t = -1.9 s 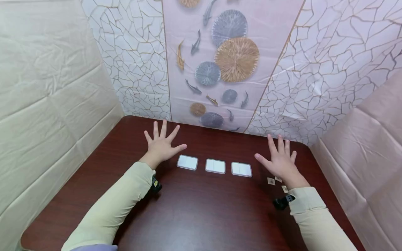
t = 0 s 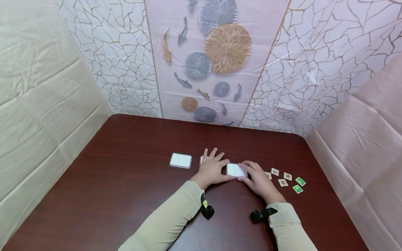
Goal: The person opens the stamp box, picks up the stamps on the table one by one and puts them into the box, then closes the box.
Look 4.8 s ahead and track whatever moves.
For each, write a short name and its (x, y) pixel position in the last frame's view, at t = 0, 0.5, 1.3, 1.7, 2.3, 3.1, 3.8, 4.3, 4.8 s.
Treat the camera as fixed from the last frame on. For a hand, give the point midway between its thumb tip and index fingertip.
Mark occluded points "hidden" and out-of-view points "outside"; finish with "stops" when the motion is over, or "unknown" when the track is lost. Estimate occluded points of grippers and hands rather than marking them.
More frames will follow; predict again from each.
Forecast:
clear plastic box lid: (237, 169) (237, 170) (236, 169) (238, 167) (238, 157) (233, 153) stops
right hand: (241, 170) (241, 170) (241, 171) (244, 170) (243, 158) (239, 152) (266, 159) (281, 168) (278, 170)

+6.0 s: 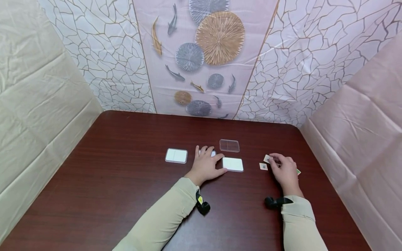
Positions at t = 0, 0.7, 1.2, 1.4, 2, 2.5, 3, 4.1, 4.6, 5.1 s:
small beige stamp: (268, 159) (239, 159) (230, 162) (228, 162) (227, 162) (227, 163) (227, 163) (229, 162) (243, 158) (262, 156)
right hand: (273, 157) (244, 155) (233, 158) (232, 159) (231, 160) (249, 157) (268, 160) (232, 159) (248, 155) (267, 152)

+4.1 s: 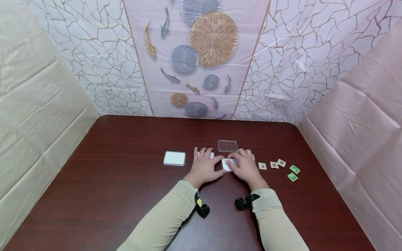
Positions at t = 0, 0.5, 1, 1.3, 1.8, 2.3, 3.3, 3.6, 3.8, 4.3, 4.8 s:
clear plastic box lid: (207, 156) (207, 156) (207, 156) (207, 156) (205, 161) (206, 162) (205, 149) (202, 145) stops
white stamp box base: (207, 156) (207, 156) (207, 156) (207, 156) (205, 161) stops
small beige stamp: (227, 162) (242, 158) (260, 156) stops
left hand: (228, 163) (228, 163) (226, 161) (211, 156) (209, 158) (208, 162) (199, 155) (194, 156) (187, 154) (178, 159) (178, 165)
right hand: (231, 160) (246, 155) (266, 151) (244, 148) (210, 157) (209, 162) (210, 148) (207, 144) (206, 143) (180, 159) (180, 164)

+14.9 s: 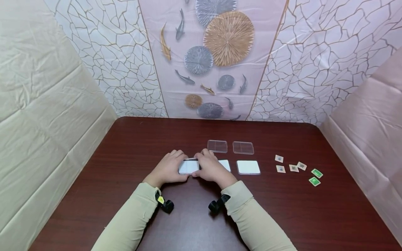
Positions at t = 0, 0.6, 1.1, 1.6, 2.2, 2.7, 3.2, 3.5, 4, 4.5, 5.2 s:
clear plastic box lid: (190, 164) (195, 149) (189, 145) stops
small beige stamp: (279, 158) (279, 158) (279, 158) (279, 158) (279, 158) (278, 159) (278, 158) (278, 159) (259, 159) (247, 163) (243, 166)
left hand: (192, 167) (189, 167) (190, 167) (193, 164) (226, 169) (243, 165) stops
right hand: (197, 165) (202, 149) (197, 145) (220, 140) (285, 150) (285, 157) (285, 158) (285, 157) (266, 157) (251, 160) (248, 162)

